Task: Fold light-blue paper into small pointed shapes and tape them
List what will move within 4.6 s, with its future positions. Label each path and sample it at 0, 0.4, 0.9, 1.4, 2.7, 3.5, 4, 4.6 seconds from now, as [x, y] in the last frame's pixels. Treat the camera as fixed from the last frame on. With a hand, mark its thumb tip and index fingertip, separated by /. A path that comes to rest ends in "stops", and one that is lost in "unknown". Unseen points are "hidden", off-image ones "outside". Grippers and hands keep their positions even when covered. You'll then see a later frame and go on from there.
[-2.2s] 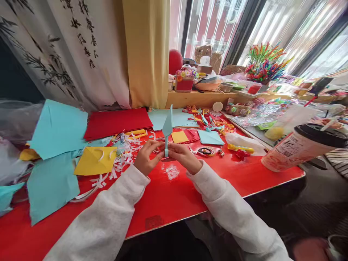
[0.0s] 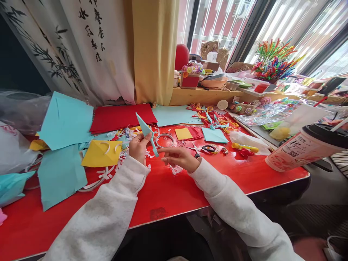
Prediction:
folded light-blue paper dart with ring handle: [147, 133] [156, 134] [180, 152] [160, 160] [182, 160] [183, 158] [184, 160] [167, 136]
left hand: [152, 133]/[151, 134] [157, 135]/[158, 136] [177, 142]/[179, 130] [167, 140]/[171, 129] [165, 136]/[167, 132] [171, 147]/[167, 137] [169, 147]/[167, 140] [164, 137]/[168, 132]
right hand: [163, 160]/[156, 153] [166, 150]/[163, 148] [180, 130]/[179, 130] [173, 143]/[169, 152] [173, 143]/[171, 149] [173, 141]/[172, 149] [173, 141]/[171, 148] [170, 147]/[164, 136]

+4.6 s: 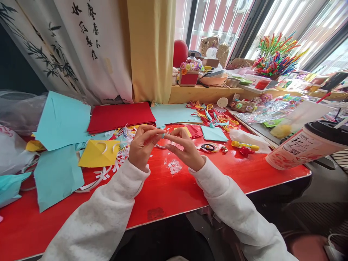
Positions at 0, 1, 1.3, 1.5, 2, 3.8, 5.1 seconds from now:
folded light-blue paper dart with ring handle: [164, 135] [209, 60] [191, 38] [195, 36] outside [141, 108] [151, 128]
left hand: [161, 137]/[164, 131] [121, 122]/[125, 121] [134, 126]/[135, 122] [136, 126]/[137, 123] [145, 133]/[145, 130] [141, 132]/[140, 125] [148, 128]/[160, 134]
right hand: [166, 147]/[160, 136] [199, 83]/[199, 59] [207, 54]/outside [202, 64]/[194, 37] [219, 6]/outside [151, 117]/[139, 111] [151, 133]/[153, 138]

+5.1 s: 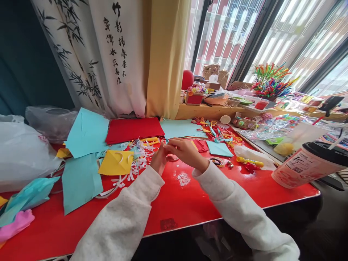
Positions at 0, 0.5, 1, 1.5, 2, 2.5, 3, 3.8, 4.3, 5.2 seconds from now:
folded light-blue paper dart with ring handle: [167, 142] [175, 127] [193, 111] hidden hidden hidden hidden hidden hidden hidden
small light-blue paper square: [219, 149] [219, 149] [219, 149] [219, 149] [219, 149] [233, 132] [186, 141] [196, 149] [191, 153] [192, 157]
left hand: [164, 142]/[173, 147] [168, 146]/[169, 143] [170, 149]/[171, 149] [170, 153]/[173, 155] [173, 155]/[174, 157] [175, 156]/[174, 157] [175, 150]/[172, 149] [177, 149]/[180, 146] [178, 150]/[171, 141] [183, 158]/[178, 143]
right hand: [168, 147]/[169, 151] [170, 154]/[169, 150] [196, 136]/[190, 133] unknown

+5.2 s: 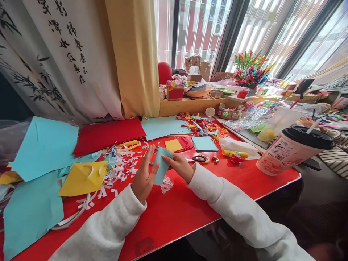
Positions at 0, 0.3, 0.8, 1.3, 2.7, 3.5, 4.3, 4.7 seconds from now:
small light-blue paper square: [162, 165] [160, 168] [158, 174] [158, 174] [168, 162] [156, 160] [152, 160] [153, 164]
left hand: [159, 164]/[153, 147] [159, 163]/[159, 163] [156, 162]/[156, 161] [153, 161]/[153, 162] [160, 165]/[158, 169] [156, 161]/[154, 168] [152, 159]/[151, 153] [150, 162]/[155, 164]
right hand: [163, 156]/[163, 162] [161, 160]/[161, 161] [160, 163]/[159, 165] [161, 161]/[163, 165] [167, 143]/[166, 147] [161, 150]/[160, 154] [154, 165]/[164, 165] [152, 172]/[163, 172]

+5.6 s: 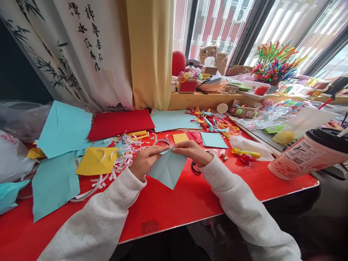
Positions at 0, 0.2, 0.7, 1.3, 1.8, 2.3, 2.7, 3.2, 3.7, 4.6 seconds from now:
left hand: [164, 153]/[169, 147] [165, 150]/[170, 148] [168, 157]/[170, 148] [168, 158]/[167, 159] [170, 162]/[168, 162] [170, 162]/[168, 163] [169, 159]/[167, 158] [166, 155]/[166, 154] [168, 160]/[167, 158] [168, 163]/[168, 161]
right hand: [173, 150]/[170, 153] [174, 149]/[170, 152] [172, 151]/[171, 155] [171, 153]/[169, 156] [169, 154]/[169, 156] [169, 154]/[168, 156] [172, 152]/[172, 135] [174, 153]/[163, 144] [169, 153]/[164, 145] [165, 163]/[162, 160]

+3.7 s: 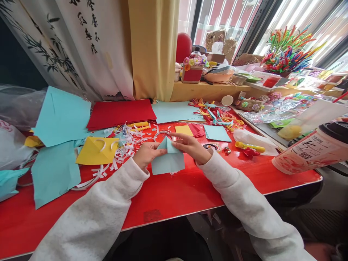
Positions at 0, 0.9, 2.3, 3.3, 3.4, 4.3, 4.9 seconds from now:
small light-blue paper square: [167, 157] [167, 160] [168, 162] [166, 167] [166, 167] [167, 157] [169, 157]
left hand: [171, 151]/[169, 149] [171, 154]/[170, 153] [171, 155]/[172, 154] [170, 149]/[167, 153] [170, 149]/[167, 153] [167, 146]/[162, 151] [165, 146]/[164, 152]
right hand: [172, 144]/[167, 136] [167, 154]/[165, 151] [172, 158]/[168, 157] [168, 157]/[173, 159] [168, 157]/[175, 159] [173, 147]/[178, 151] [174, 149]/[179, 151]

